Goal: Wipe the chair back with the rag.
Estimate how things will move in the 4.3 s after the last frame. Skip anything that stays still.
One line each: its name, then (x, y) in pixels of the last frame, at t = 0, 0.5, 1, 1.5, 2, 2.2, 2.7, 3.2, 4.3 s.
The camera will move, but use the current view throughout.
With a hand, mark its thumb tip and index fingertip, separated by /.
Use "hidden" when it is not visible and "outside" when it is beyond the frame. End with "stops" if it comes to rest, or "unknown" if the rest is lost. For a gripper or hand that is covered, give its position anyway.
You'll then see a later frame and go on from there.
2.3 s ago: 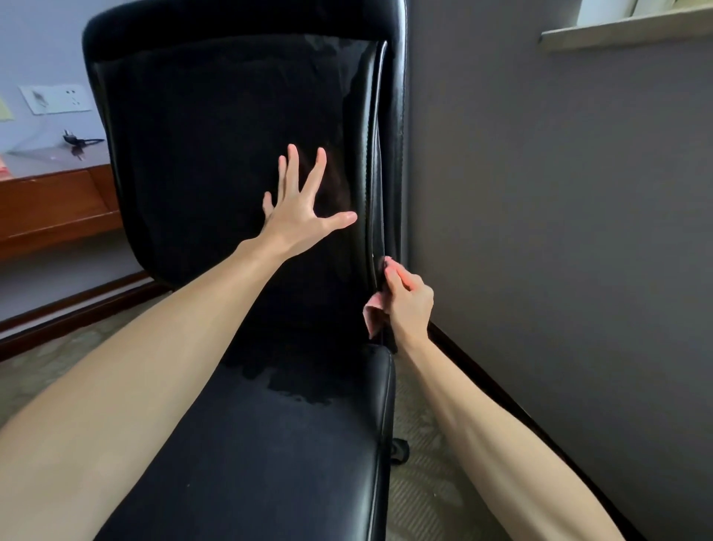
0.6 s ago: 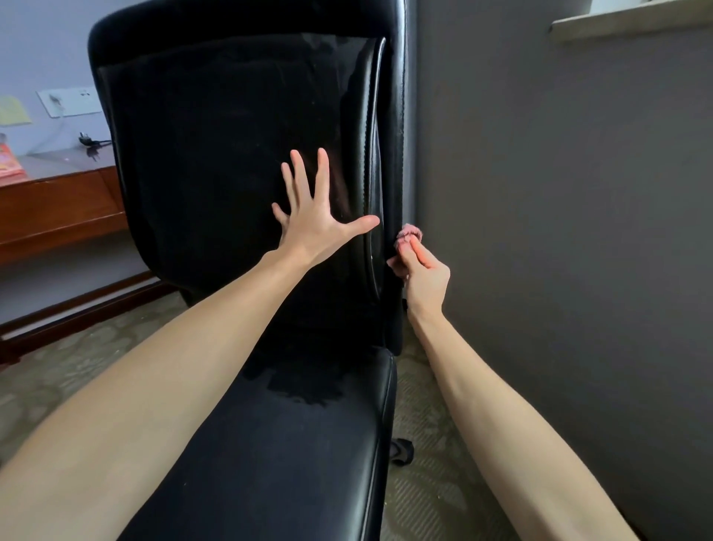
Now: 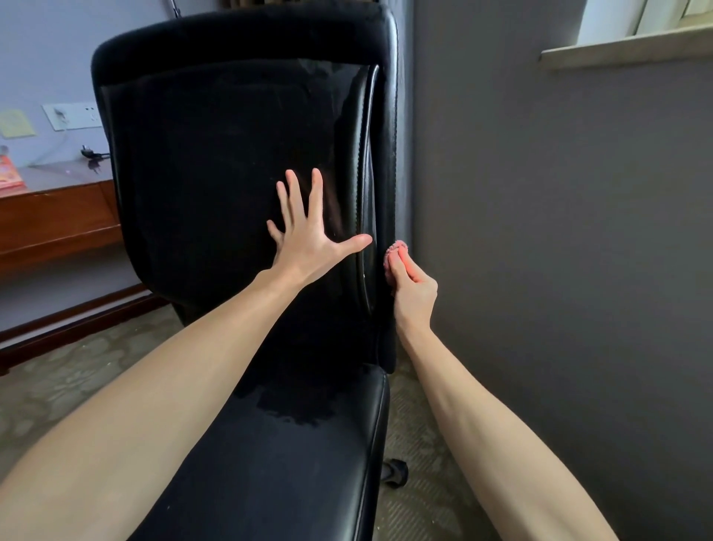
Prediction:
pink rag: (394, 255) (395, 264) (394, 312) (394, 307) (391, 307) (387, 312) (378, 300) (376, 297) (403, 280)
left hand: (371, 236)/(314, 169) (368, 236)/(314, 168) (369, 237)/(315, 171) (374, 259)/(319, 191) (363, 258)/(322, 205) (363, 259)/(323, 205) (360, 258)/(321, 205) (360, 259)/(321, 204) (369, 267)/(325, 206)
right hand: (392, 254)/(395, 247) (392, 261)/(393, 253) (392, 312)/(392, 304) (392, 309)/(393, 298) (371, 310)/(375, 299) (376, 313)/(376, 303) (374, 300)/(371, 293) (374, 298)/(374, 286) (401, 280)/(400, 270)

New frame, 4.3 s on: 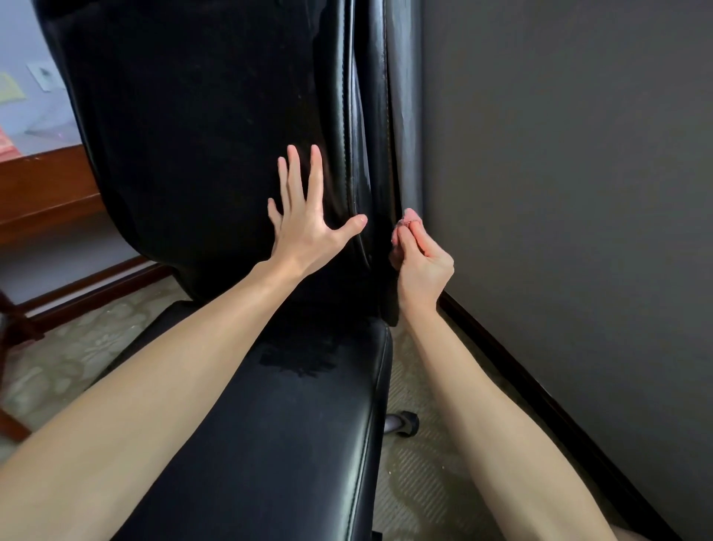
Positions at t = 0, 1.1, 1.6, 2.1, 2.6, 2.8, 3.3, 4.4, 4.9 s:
pink rag: (403, 229) (410, 282) (403, 190) outside outside outside (360, 57) (425, 87) outside
left hand: (365, 216)/(312, 148) (374, 231)/(327, 153) (353, 224)/(320, 148) (324, 183)/(286, 104) (325, 184)/(294, 106) (324, 183)/(295, 107) (327, 182)/(293, 107) (372, 40)/outside outside
right hand: (402, 230)/(400, 217) (407, 286)/(410, 270) (403, 194)/(391, 186) (337, 28)/outside (324, 62)/(322, 49) (315, 34)/outside (328, 118)/(325, 62) (428, 35)/(429, 40) outside

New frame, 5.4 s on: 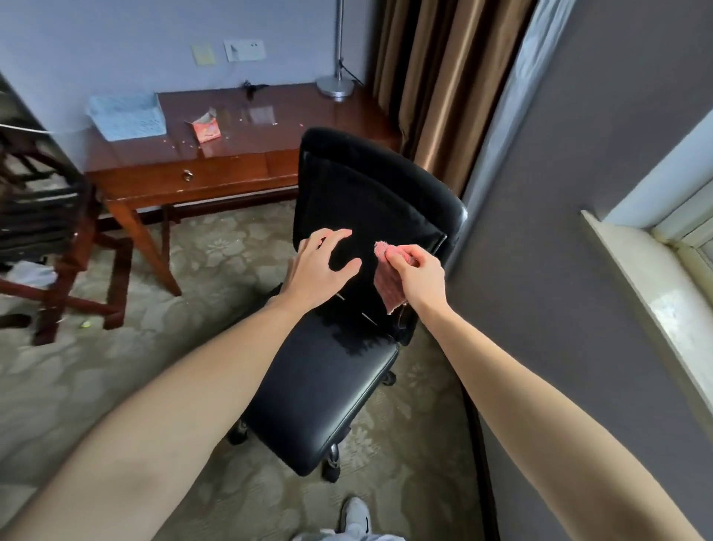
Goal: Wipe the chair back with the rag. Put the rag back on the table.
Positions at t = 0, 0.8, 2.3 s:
pink rag: (389, 279) (150, 250) (81, 141)
left hand: (356, 258)/(349, 230) (105, 234)/(100, 217) (45, 120)/(48, 117)
right hand: (387, 247)/(386, 254) (154, 228)/(152, 228) (85, 132)/(81, 128)

